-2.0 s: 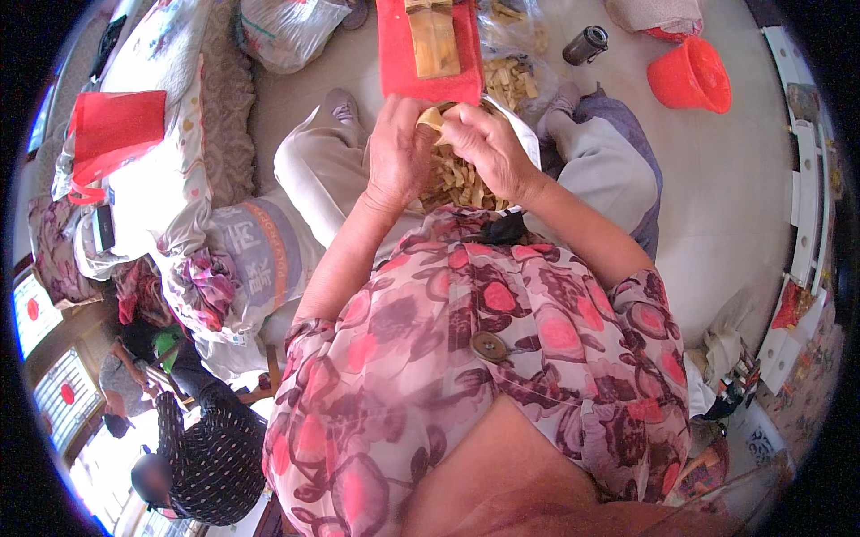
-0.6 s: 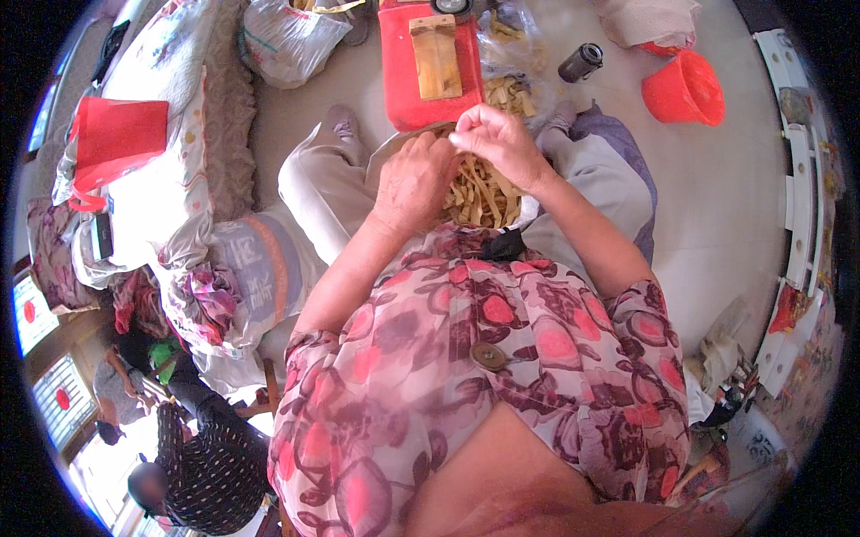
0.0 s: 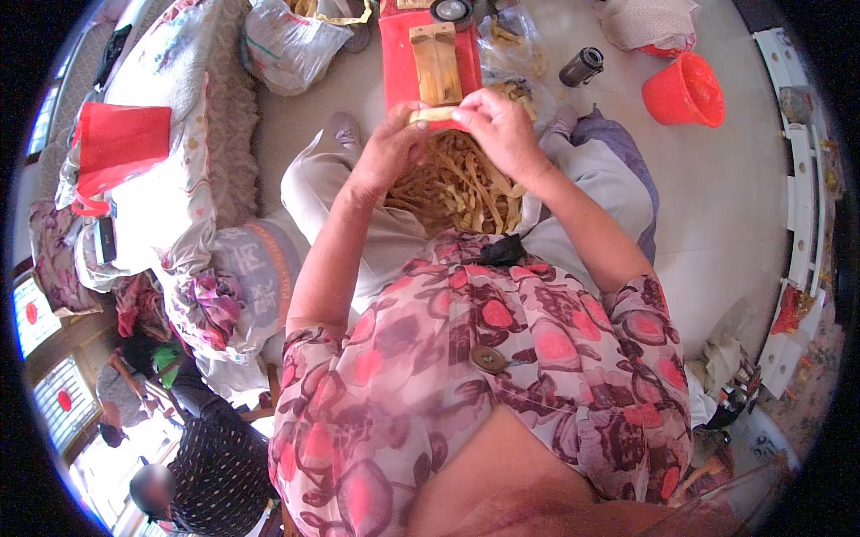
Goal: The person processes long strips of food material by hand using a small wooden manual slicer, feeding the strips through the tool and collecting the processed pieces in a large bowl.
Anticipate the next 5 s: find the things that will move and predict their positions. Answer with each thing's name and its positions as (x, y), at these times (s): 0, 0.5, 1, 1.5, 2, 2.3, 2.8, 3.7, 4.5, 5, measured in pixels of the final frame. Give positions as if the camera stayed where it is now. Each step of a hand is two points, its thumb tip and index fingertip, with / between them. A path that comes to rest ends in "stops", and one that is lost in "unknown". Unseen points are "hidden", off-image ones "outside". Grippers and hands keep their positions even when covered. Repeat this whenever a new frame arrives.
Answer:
long yellow tofu skin strip: (435, 114) (440, 76) (455, 83) (429, 120) (430, 120) (438, 117) (457, 114) (430, 110) (464, 78) (425, 133)
left hand: (420, 122)/(426, 113) (421, 82)/(420, 78) (432, 108)/(419, 93) (438, 128)/(451, 125) (417, 123)/(426, 108) (433, 119)/(445, 115) (441, 111)/(451, 131) (419, 115)/(416, 103) (433, 119)/(426, 112) (441, 134)/(457, 129)
right hand: (457, 114)/(465, 115) (461, 74)/(468, 77) (464, 86)/(473, 86) (434, 116)/(438, 116) (438, 117)/(438, 127) (445, 111)/(444, 109) (460, 87)/(460, 102) (436, 119)/(443, 130) (470, 86)/(476, 95) (430, 135)/(429, 131)

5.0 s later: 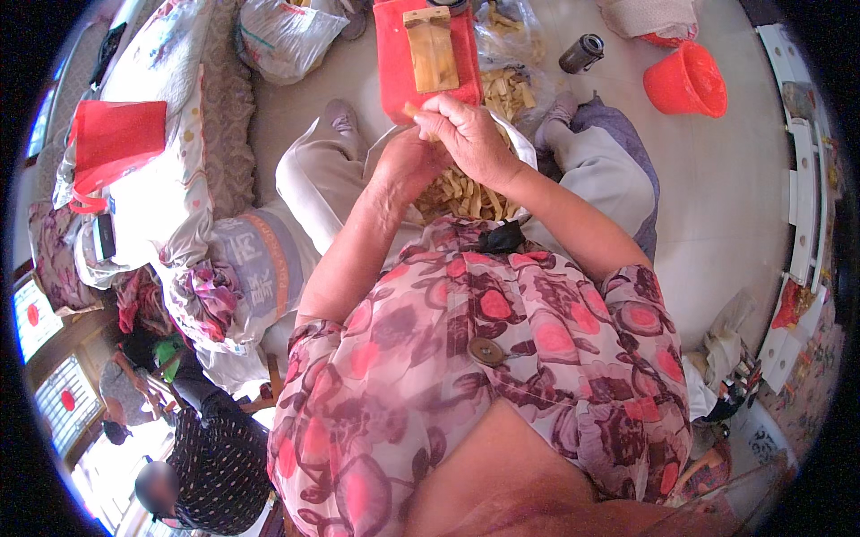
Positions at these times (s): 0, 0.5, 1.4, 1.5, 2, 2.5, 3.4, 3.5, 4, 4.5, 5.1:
long yellow tofu skin strip: (419, 118) (435, 130) (447, 104) (459, 105) (450, 109) (424, 96) (452, 69) (434, 75) (432, 118) stops
left hand: (437, 119)/(453, 114) (411, 119)/(423, 94) (453, 109)/(448, 118) (452, 107)/(455, 125) (441, 120)/(445, 97) (409, 99)/(412, 85) (422, 95)/(414, 86) (436, 117)/(444, 127) (452, 132)/(465, 134) (414, 109)/(423, 93) (424, 105)/(435, 112)
right hand: (424, 120)/(424, 116) (437, 102)/(432, 127) (449, 93)/(448, 99) (454, 80)/(454, 87) (440, 88)/(447, 97) (433, 106)/(440, 115) (456, 71)/(463, 77) (443, 79)/(448, 77) (429, 105)/(430, 103) (437, 95)/(430, 118) (443, 105)/(435, 115)

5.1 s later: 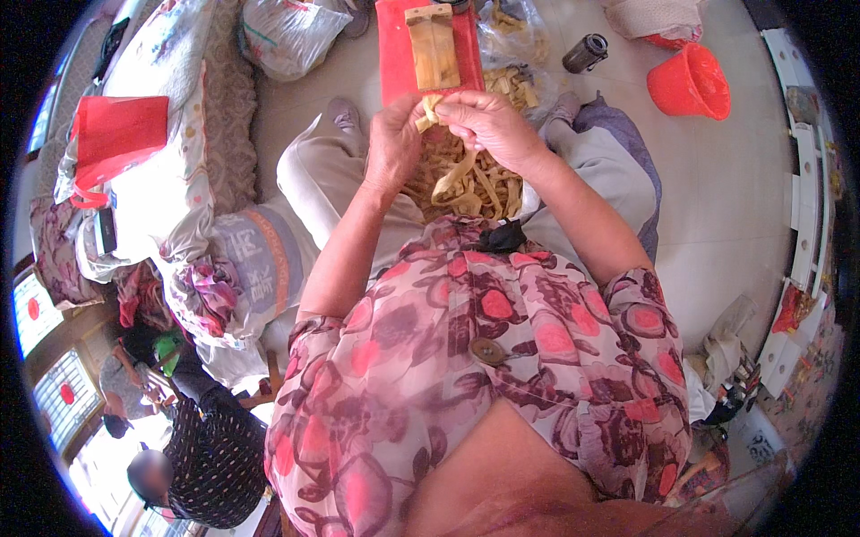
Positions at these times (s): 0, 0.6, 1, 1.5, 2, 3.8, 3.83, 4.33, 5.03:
long yellow tofu skin strip: (430, 111) (457, 92) (444, 113) (433, 75) (451, 64) (430, 116) (429, 118) (459, 103) (437, 118)
left hand: (425, 103)/(437, 110) (424, 101)/(418, 98) (430, 129)/(434, 107) (414, 82)/(421, 75) (419, 62)/(415, 63) (428, 109)/(431, 101) (426, 109)/(429, 102) (436, 104)/(446, 113) (424, 122)/(425, 107)
right hand: (445, 104)/(437, 114) (473, 69)/(476, 80) (440, 122)/(448, 131) (450, 75)/(458, 85) (449, 63)/(459, 75) (440, 110)/(432, 122) (441, 110)/(432, 121) (469, 70)/(464, 83) (441, 120)/(449, 141)

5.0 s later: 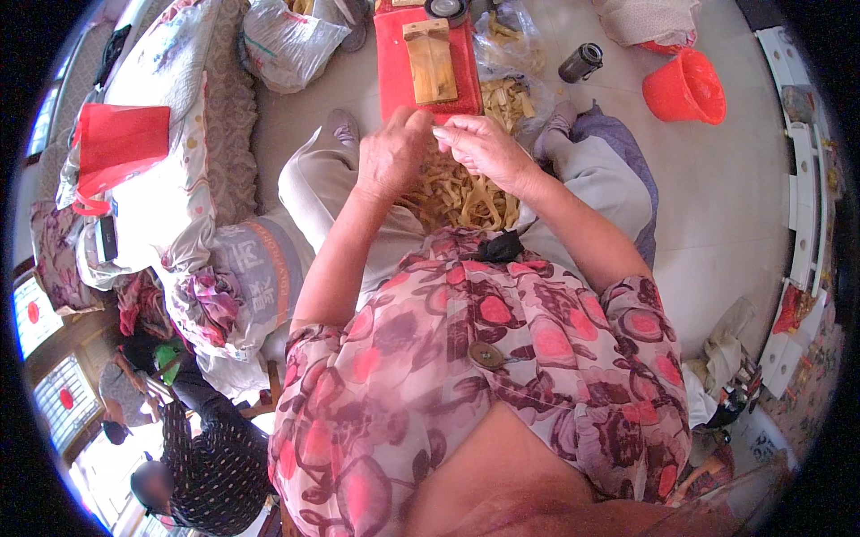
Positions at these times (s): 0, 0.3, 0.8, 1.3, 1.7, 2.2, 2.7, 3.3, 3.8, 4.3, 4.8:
long yellow tofu skin strip: (435, 132) (425, 102) (435, 67) (454, 138) (412, 155) (428, 152) (415, 133) (418, 124) (455, 118) (436, 149) (434, 93)
left hand: (422, 136)/(424, 120) (417, 105)/(418, 97) (415, 71)/(418, 75) (433, 132)/(443, 134) (414, 134)/(435, 129) (405, 145)/(420, 120) (408, 136)/(417, 125) (416, 135)/(422, 131) (406, 124)/(401, 114) (412, 150)/(420, 135) (411, 97)/(422, 97)
right hand: (439, 134)/(447, 154) (435, 109)/(441, 124) (446, 65)/(453, 82) (449, 98)/(453, 98) (428, 160)/(423, 153) (436, 130)/(422, 142) (429, 143)/(445, 140) (424, 134)/(419, 131) (484, 95)/(482, 113) (438, 160)/(450, 167) (454, 93)/(458, 104)

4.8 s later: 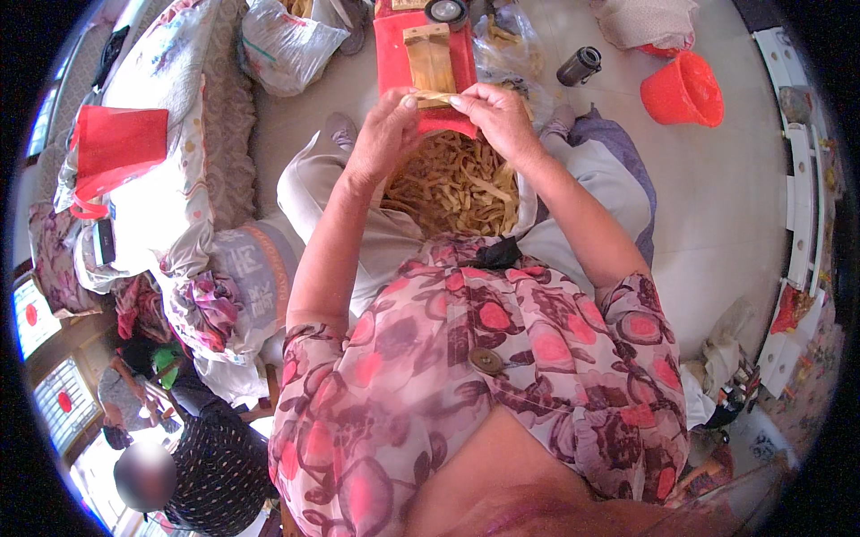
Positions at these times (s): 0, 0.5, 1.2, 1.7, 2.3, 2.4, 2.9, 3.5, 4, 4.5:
long yellow tofu skin strip: (434, 98) (436, 72) (408, 156) (433, 144) (427, 135) (424, 144) (451, 119) (437, 147) (435, 93) (457, 87)
left hand: (411, 102)/(421, 102) (416, 76)/(415, 77) (419, 132)/(444, 136) (411, 152)/(425, 130) (421, 131)/(431, 129) (418, 134)/(421, 130) (409, 130)/(412, 126) (419, 157)/(422, 143) (416, 96)/(424, 92) (420, 86)/(414, 84)
right hand: (454, 98)/(457, 109) (447, 69)/(449, 79) (421, 159)/(417, 148) (441, 121)/(436, 134) (439, 130)/(435, 142) (438, 141)/(429, 153) (485, 86)/(470, 107) (440, 148)/(444, 154) (452, 91)/(458, 97) (453, 84)/(463, 88)

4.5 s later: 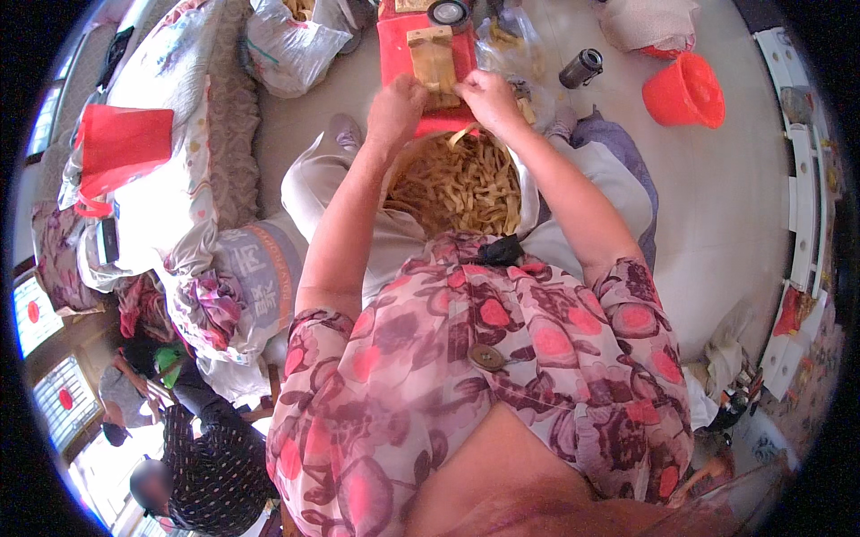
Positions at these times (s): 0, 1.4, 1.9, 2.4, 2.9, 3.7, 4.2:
long yellow tofu skin strip: (458, 89) (431, 175) (441, 140) (442, 132) (445, 125) (434, 96) (458, 89)
left hand: (421, 88)/(416, 86) (435, 160)/(419, 124) (440, 144)/(447, 138) (443, 144)/(446, 145) (417, 143)/(417, 124) (414, 101)/(423, 98) (417, 107)/(407, 97)
right hand: (454, 86)/(464, 90) (427, 134)/(418, 152) (450, 144)/(456, 142) (453, 132)/(455, 140) (463, 117)/(466, 121) (452, 95)/(460, 105) (463, 91)/(471, 97)

